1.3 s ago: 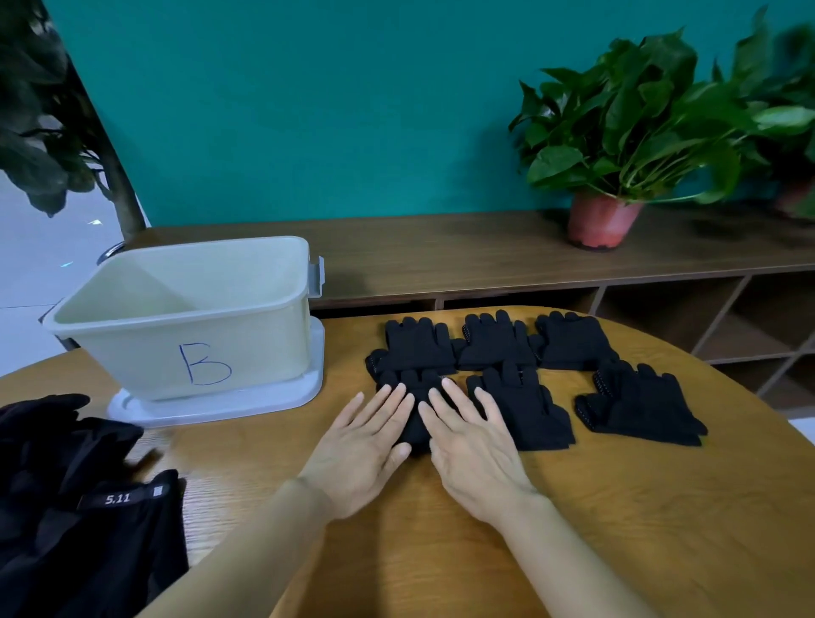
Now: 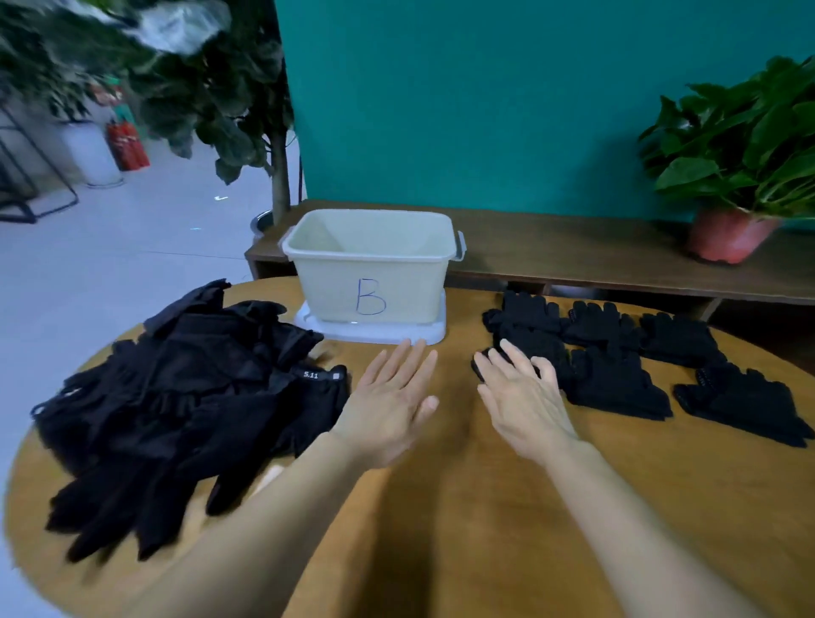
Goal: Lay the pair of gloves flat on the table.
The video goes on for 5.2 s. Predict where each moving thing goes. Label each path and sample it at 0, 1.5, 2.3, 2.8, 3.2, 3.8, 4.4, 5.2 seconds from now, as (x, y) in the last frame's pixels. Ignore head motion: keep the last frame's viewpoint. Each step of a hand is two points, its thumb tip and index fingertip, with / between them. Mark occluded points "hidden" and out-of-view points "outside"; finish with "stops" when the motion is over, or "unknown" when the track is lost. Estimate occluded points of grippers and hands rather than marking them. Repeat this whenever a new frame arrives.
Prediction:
black fingerless glove: (316, 405) (332, 421) (380, 407) (459, 450) (463, 507) (453, 504) (463, 502) (463, 502)
left hand: (438, 396)/(434, 346) (300, 371)/(315, 343) (364, 381)/(368, 366) (435, 462)/(445, 443) (423, 533)/(445, 471) (464, 538)/(434, 447) (272, 483)/(266, 445) (238, 418)/(232, 372)
right hand: (484, 374)/(478, 344) (324, 382)/(347, 370) (407, 375)/(406, 383) (500, 493)/(485, 470) (519, 512)/(501, 494) (481, 526)/(479, 448) (335, 453)/(330, 420) (264, 394)/(263, 391)

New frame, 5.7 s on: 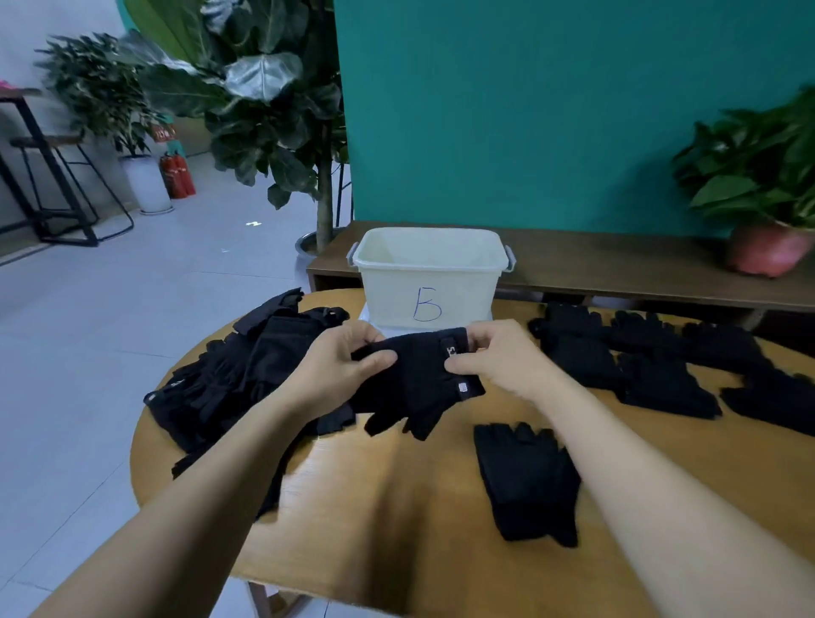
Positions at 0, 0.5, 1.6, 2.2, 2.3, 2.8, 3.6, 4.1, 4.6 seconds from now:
black fingerless glove: (414, 378) (500, 388) (654, 423) (652, 503) (649, 504) (644, 501) (650, 493) stops
black fingerless glove: (283, 350) (283, 350) (283, 350) (283, 350) (283, 350) (283, 350) (283, 350) (307, 356) (305, 356)
left hand: (396, 353)/(387, 355) (502, 355)/(503, 359) (645, 420)/(657, 413) (674, 509)/(638, 451) (698, 529)/(639, 452) (664, 529)/(638, 465) (394, 458)/(395, 417) (281, 351)/(285, 340) (274, 328)/(265, 310)
right hand: (450, 369)/(460, 364) (520, 367)/(528, 368) (692, 425)/(684, 411) (720, 515)/(683, 480) (705, 497)/(675, 446) (689, 509)/(678, 464) (444, 429)/(437, 399) (341, 352)/(334, 336) (317, 329)/(320, 303)

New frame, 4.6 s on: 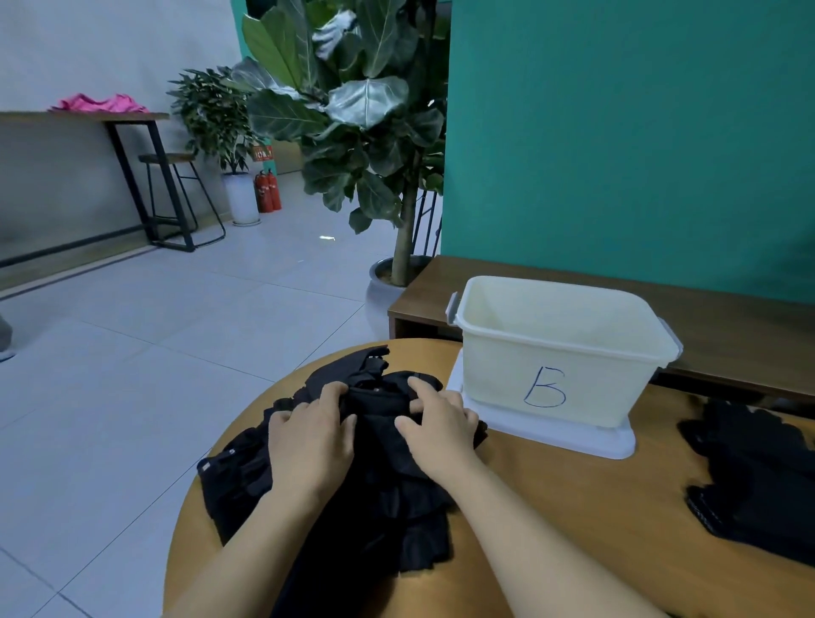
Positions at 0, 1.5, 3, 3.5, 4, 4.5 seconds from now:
black fingerless glove: (378, 427) outside outside outside outside outside
left hand: (352, 405)/(344, 378) outside outside outside outside outside
right hand: (404, 411)/(409, 372) outside outside outside outside outside

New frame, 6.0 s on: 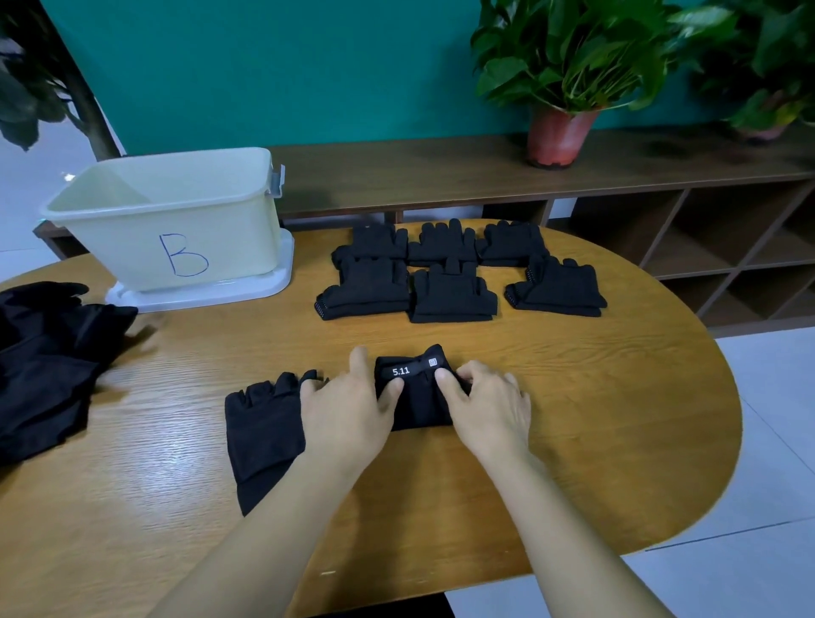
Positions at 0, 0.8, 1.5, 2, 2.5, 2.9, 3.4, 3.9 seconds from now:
black fingerless glove: (418, 405) (430, 410) (572, 395) (620, 349) (629, 344) stops
black fingerless glove: (415, 389) (427, 395) (571, 380) (621, 339) (629, 332) stops
left hand: (396, 369)/(363, 342) (424, 434)/(406, 406) (563, 393)/(569, 355) (609, 353)/(620, 320) (599, 348)/(610, 312) (493, 356)/(497, 308) (190, 425)/(212, 358) (12, 440)/(42, 375)
right hand: (446, 364)/(458, 367) (446, 418)/(443, 357) (581, 417)/(583, 399) (626, 365)/(633, 360) (634, 349)/(646, 331) (565, 361)/(568, 335) (314, 373)/(315, 342) (138, 403)/(130, 397)

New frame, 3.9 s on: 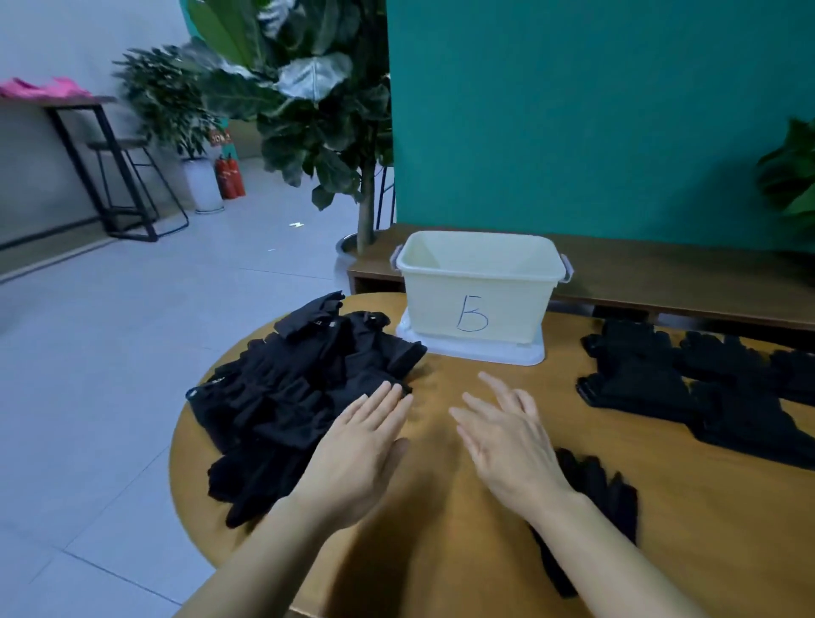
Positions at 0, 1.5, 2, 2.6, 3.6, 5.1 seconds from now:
black fingerless glove: (599, 503) (599, 503) (599, 503) (599, 503) (593, 574) outside
black fingerless glove: hidden (489, 410) (605, 426) (572, 404) (571, 507) (598, 549)
left hand: (406, 436)/(411, 389) (466, 384)/(473, 350) (583, 399)/(596, 380) (549, 388)/(557, 378) (532, 550)/(563, 537) (613, 562)/(581, 475)
right hand: (461, 435)/(454, 427) (517, 398)/(524, 384) (626, 410)/(661, 433) (597, 387)/(597, 394) (645, 516)/(608, 495) (604, 553)/(589, 476)

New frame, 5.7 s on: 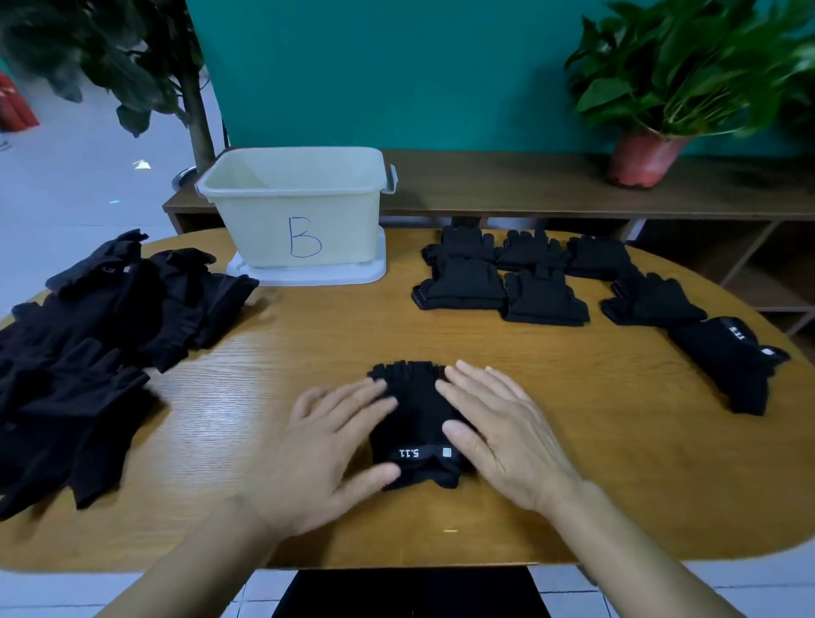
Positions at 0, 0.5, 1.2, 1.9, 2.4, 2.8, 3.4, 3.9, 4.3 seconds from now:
black fingerless glove: (423, 474) (422, 455) (425, 405) (440, 404) (442, 401) (443, 394) (579, 385) (650, 381) (660, 364)
black fingerless glove: (416, 418) (417, 423) (423, 391) (438, 390) (441, 387) (439, 377) (576, 367) (651, 366) (667, 353)
left hand: (397, 463)/(394, 396) (392, 461)/(404, 441) (400, 374)/(371, 342) (416, 411)/(409, 381) (414, 412)/(407, 379) (444, 412)/(423, 359) (592, 373)/(567, 333) (658, 350)/(638, 322) (655, 362)/(660, 330)
right hand: (447, 415)/(434, 376) (447, 471)/(427, 422) (459, 376)/(460, 381) (473, 373)/(481, 349) (479, 379)/(471, 361) (461, 396)/(440, 367) (592, 401)/(574, 391) (679, 386)/(671, 368) (655, 390)/(655, 370)

